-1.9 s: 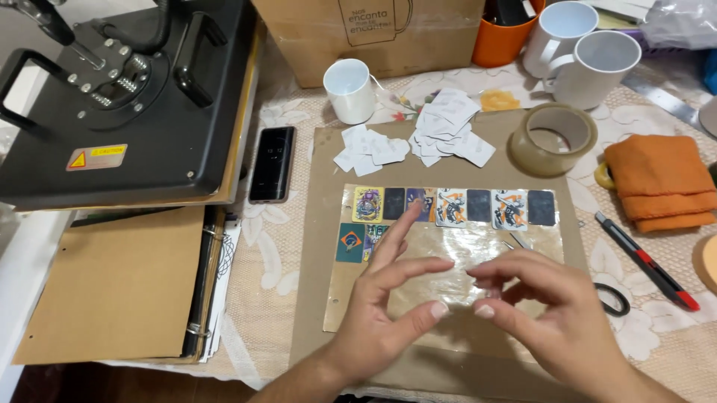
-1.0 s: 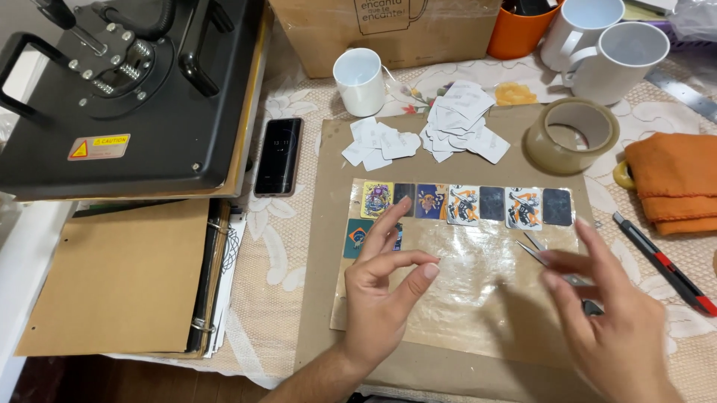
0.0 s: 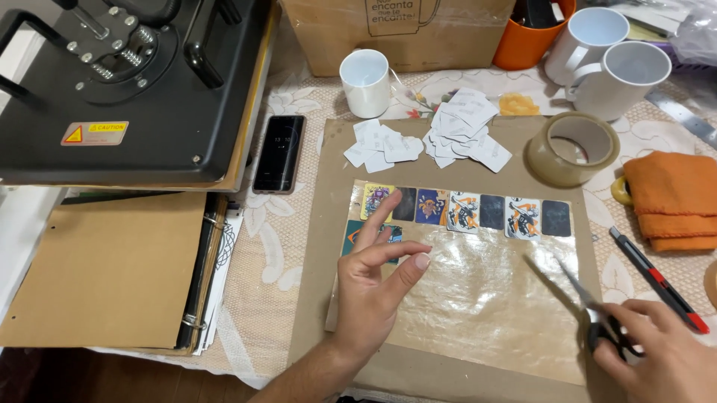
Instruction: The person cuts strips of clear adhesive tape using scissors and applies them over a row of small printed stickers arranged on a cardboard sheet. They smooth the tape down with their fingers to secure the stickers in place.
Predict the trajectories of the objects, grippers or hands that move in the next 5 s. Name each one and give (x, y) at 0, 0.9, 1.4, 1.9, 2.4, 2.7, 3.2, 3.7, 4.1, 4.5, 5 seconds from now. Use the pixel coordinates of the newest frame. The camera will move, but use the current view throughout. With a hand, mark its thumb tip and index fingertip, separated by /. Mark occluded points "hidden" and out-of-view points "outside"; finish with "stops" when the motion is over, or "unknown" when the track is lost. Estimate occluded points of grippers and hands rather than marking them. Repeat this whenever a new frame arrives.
black-handled scissors: (592, 306) (492, 313) (487, 308) (491, 320) (498, 320) (488, 301) (479, 301) (567, 300) stops
strip of clear tape: (428, 246) (451, 244) (449, 240) (450, 247) (442, 245) (354, 181) (388, 209) (222, 192) (228, 188) (233, 189) (287, 209)
blue sticker: hidden hidden hidden hidden hidden hidden hidden hidden (394, 148) (408, 135) (434, 227)
left hand: (428, 259)/(430, 249) (451, 269)/(450, 262) (448, 264)/(451, 257) (443, 266)/(450, 265) (438, 267)/(445, 268) (424, 266)/(381, 237) (435, 271)/(419, 268) (315, 230)/(249, 223) (314, 231)/(244, 219) (315, 235)/(243, 218) (354, 264)/(289, 230)
right hand: (601, 343)/(602, 308) (460, 358)/(478, 331) (456, 347)/(477, 328) (458, 364)/(478, 340) (459, 355)/(484, 340) (474, 302)/(504, 293) (474, 303)/(499, 290) (592, 328)/(573, 293) (390, 173)/(391, 142) (417, 125)/(420, 141) (459, 220)/(458, 225)

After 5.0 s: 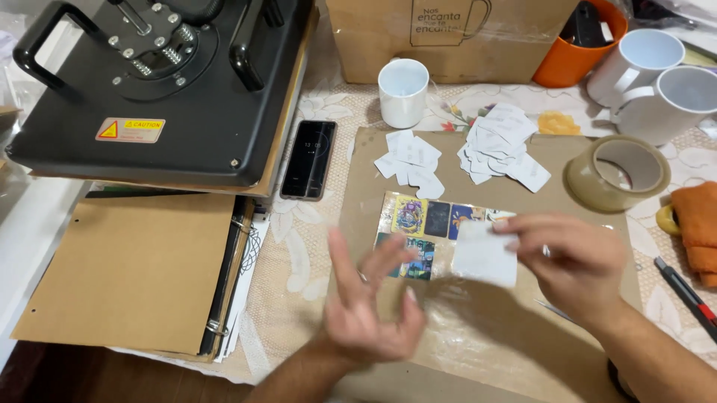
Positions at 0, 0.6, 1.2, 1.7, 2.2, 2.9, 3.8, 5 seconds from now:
strip of clear tape: (334, 227) (427, 374) (458, 359) (357, 154) (392, 140) (390, 149) (433, 191) (429, 188)
blue sticker: (485, 253) (492, 324) (483, 306) (485, 273) (486, 254) (458, 252) (448, 255) (447, 256)
left hand: (400, 288)/(339, 251) (465, 362)/(494, 322) outside/(474, 371) (441, 267)/(295, 223) (465, 260)/(364, 163) (428, 230)/(385, 162) (436, 262)/(440, 211) (435, 264)/(441, 210)
right hand: (513, 248)/(512, 253) (525, 312)/(513, 313) (497, 324)/(500, 312) (488, 281)/(492, 279) (492, 269)/(494, 267) (477, 251)/(482, 231) (464, 256)/(478, 234) (462, 277)/(445, 262)

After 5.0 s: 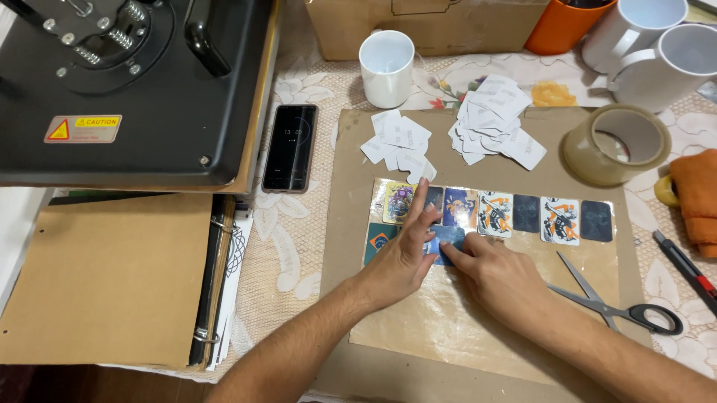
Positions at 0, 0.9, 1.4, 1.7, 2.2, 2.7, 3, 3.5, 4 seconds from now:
black-handled scissors: (608, 310) (608, 310) (608, 310) (608, 310) (608, 310) (601, 300) (600, 305) (636, 388) (564, 356)
strip of clear tape: (425, 174) (448, 216) (450, 239) (444, 242) (410, 234) (420, 258) (462, 272) (524, 289) (560, 316)
left hand: (434, 253)/(440, 199) (440, 270)/(396, 191) (442, 262)/(442, 233) (438, 259)/(438, 241) (410, 246)/(412, 232) (421, 268)/(426, 258) (461, 290)/(465, 283) (528, 315)/(525, 309) (563, 339)/(562, 332)
right hand: (463, 265)/(445, 250) (461, 239)/(464, 224) (458, 245)/(454, 223) (457, 243)/(453, 237) (579, 300)/(575, 267) (620, 342)/(601, 294) (619, 348)/(619, 293) outside/(585, 350) outside/(526, 357)

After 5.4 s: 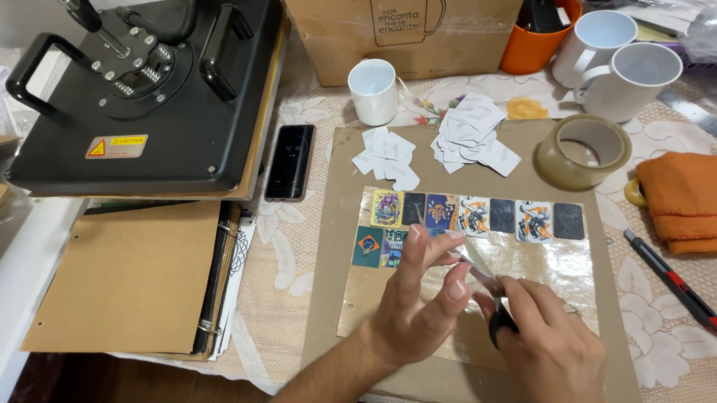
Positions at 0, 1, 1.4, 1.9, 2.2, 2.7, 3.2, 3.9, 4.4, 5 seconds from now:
black-handled scissors: (494, 288) (585, 297) stops
strip of clear tape: (431, 237) (264, 183) (258, 184) (277, 178) (364, 296) (392, 326) (440, 334) (370, 276) (344, 150) (425, 180)
white, orange and black sticker: hidden hidden (392, 154) (420, 169) (436, 263) (451, 279) (449, 279) (458, 258) (460, 239) (469, 256)
left hand: (458, 268)/(467, 286) (332, 227)/(273, 207) (330, 228)/(269, 217) (344, 234)/(283, 213) (426, 282)/(397, 281) (430, 296)/(383, 349) (447, 357)/(439, 346) (396, 319)/(440, 239) (440, 240)/(342, 157) (448, 261)/(421, 206)
right hand: (494, 282)/(508, 281) (449, 218)/(447, 215) (382, 158)/(390, 150) (429, 178)/(432, 180) (461, 249)/(452, 250) (486, 267)/(473, 264) (483, 273)/(473, 264) (467, 244)/(465, 237) (489, 236)/(495, 231) (480, 239)/(499, 226)

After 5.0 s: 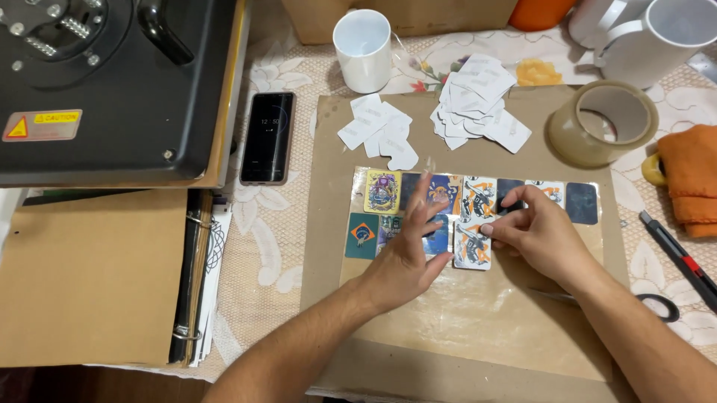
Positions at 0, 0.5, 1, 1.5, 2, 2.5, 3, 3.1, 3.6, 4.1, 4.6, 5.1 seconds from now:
strip of clear tape: (429, 165) (455, 174) (464, 178) (449, 170) (439, 159) (439, 158) (441, 160) (448, 169) (458, 175) (435, 181) (461, 187) (384, 158)
left hand: (453, 255)/(429, 201) (457, 255)/(464, 202) (454, 254)/(476, 205) (435, 253)/(457, 186) (423, 247)/(432, 177) (424, 249)/(434, 178) (430, 251)/(436, 178) (459, 258)/(444, 194) (458, 260)/(464, 208) (453, 256)/(449, 183) (466, 286)/(480, 235) (430, 235)/(413, 184)
right hand: (485, 226)/(507, 212) (481, 232)/(500, 207) (477, 236)/(494, 209) (479, 259)/(483, 221) (471, 248)/(473, 232) (471, 254)/(473, 244) (471, 251)/(486, 217) (467, 246)/(488, 217) (470, 246)/(491, 216) (476, 236)/(493, 217) (511, 236)/(493, 233) (514, 222)/(501, 207)

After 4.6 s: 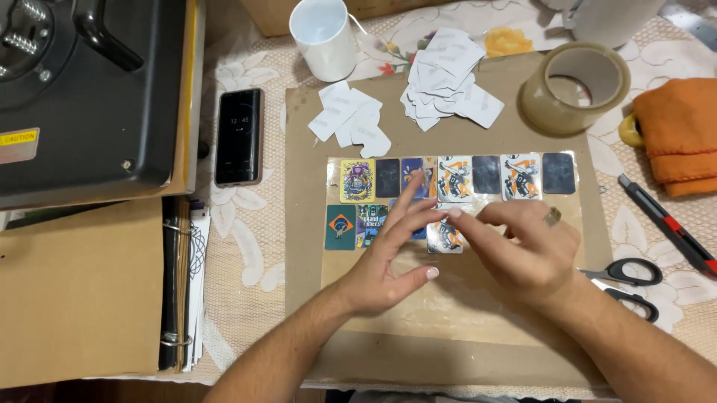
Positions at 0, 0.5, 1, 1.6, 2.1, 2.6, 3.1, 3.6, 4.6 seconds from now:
strip of clear tape: (421, 168) (342, 147) (219, 122) (211, 127) (212, 126) (218, 124) (220, 124) (401, 172) (386, 179)
grey-purple sticker: (332, 119) (332, 119) (332, 119) (332, 119) (332, 119) (333, 127) (375, 160) (453, 228) (453, 235)
left hand: (436, 268)/(444, 215) (399, 220)/(371, 170) (281, 166)/(277, 151) (272, 170)/(267, 150) (273, 171)/(267, 149) (279, 170)/(272, 147) (284, 166)/(285, 149) (433, 272)/(450, 237) (450, 277)/(471, 297)
right hand: (474, 213)/(454, 212) (482, 198)/(467, 185) (338, 125)/(294, 112) (354, 136)/(291, 107) (352, 136)/(298, 94) (353, 139)/(304, 90) (391, 157)/(376, 151) (493, 240)/(505, 143) (460, 291)/(469, 244)

